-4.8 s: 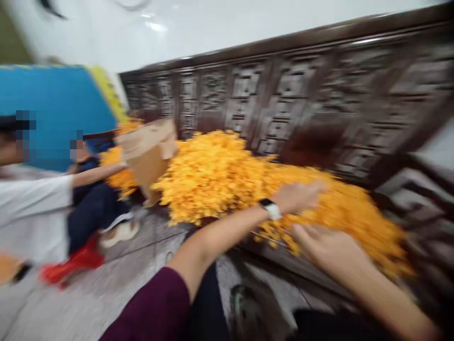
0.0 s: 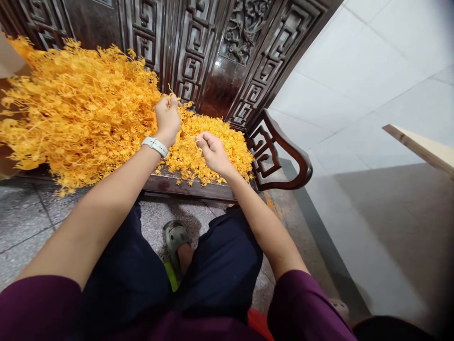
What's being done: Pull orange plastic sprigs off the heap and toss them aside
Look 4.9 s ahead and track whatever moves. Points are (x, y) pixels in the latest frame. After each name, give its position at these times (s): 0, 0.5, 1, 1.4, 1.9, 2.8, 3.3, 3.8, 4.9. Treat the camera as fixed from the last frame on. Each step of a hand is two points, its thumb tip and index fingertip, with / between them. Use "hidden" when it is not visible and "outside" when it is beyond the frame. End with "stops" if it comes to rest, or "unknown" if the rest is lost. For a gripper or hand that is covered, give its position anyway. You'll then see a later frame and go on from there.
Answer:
orange plastic sprig with long curved stem: hidden (160, 102) (152, 110) (173, 114) (165, 106) (184, 87) (149, 94) hidden (184, 122)
small orange plastic florets: hidden hidden hidden hidden hidden (218, 133) (246, 94) (265, 66) hidden
right hand: (192, 138)/(197, 150) (183, 160)/(204, 165) (229, 126)/(231, 137) (186, 133)/(183, 142) (187, 130)/(189, 133) (225, 141)/(219, 147) unknown

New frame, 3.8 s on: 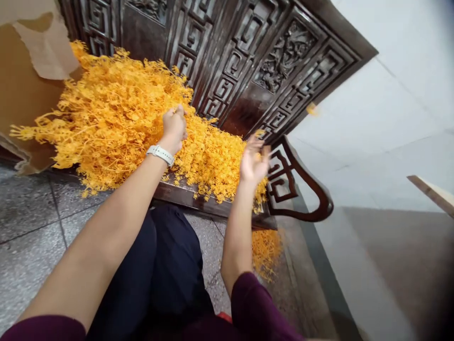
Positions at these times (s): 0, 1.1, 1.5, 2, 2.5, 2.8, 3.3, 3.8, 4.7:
orange plastic sprig with long curved stem: hidden (226, 148) (186, 147) (212, 149) (211, 144) (210, 140) (247, 176) (235, 176) (253, 217)
branched orange plastic sprig: hidden (225, 187) (211, 192) (229, 213) (202, 222) (229, 204) (245, 202) (247, 190) hidden
right hand: (253, 162)/(260, 163) (231, 188)/(232, 182) (223, 198)/(218, 210) (238, 234)/(233, 250) (224, 254)/(218, 263) (228, 222)/(226, 219) (233, 196)/(237, 191) (242, 193)/(244, 185) (259, 207)/(242, 198)

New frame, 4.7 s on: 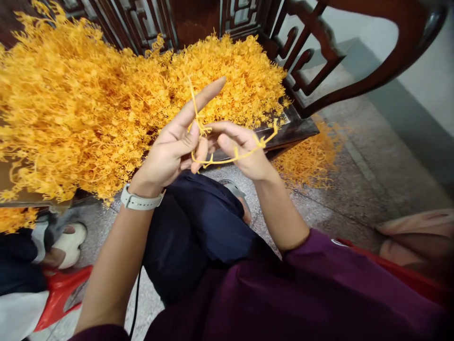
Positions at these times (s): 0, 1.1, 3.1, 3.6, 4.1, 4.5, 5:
left hand: (211, 129)/(220, 88) (140, 99)/(148, 107) (214, 134)/(208, 124) (226, 136)/(230, 133) (215, 118)/(219, 120) (220, 130)/(221, 131) (224, 126)/(224, 126)
right hand: (220, 135)/(205, 133) (198, 70)/(211, 103) unknown

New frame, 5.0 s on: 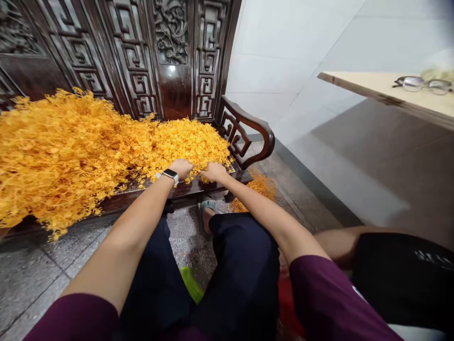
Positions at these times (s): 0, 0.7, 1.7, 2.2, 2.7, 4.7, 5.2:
orange plastic sprig: (197, 173) (192, 136) (193, 147) (189, 149) (198, 157) hidden hidden
left hand: (190, 169)/(191, 169) (193, 138)/(194, 142) (189, 145)/(185, 151) (185, 144)/(188, 143) (192, 144)/(195, 149) unknown
right hand: (201, 171)/(206, 168) (192, 144)/(193, 141) (195, 146)/(198, 148) (193, 148)/(198, 147) (205, 160)/(204, 166) unknown

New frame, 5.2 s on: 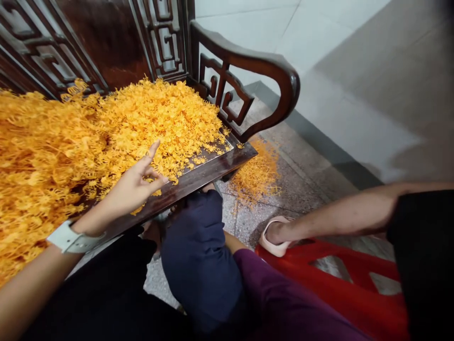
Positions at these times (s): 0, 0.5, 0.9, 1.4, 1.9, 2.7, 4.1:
orange plastic sprig: hidden hidden hidden (230, 156) outside (186, 146) hidden
left hand: (169, 179)/(156, 140) (180, 175)/(172, 143) (190, 183)/(189, 160) (206, 175)/(209, 144) (190, 183)/(197, 128) (184, 156)/(176, 144) unknown

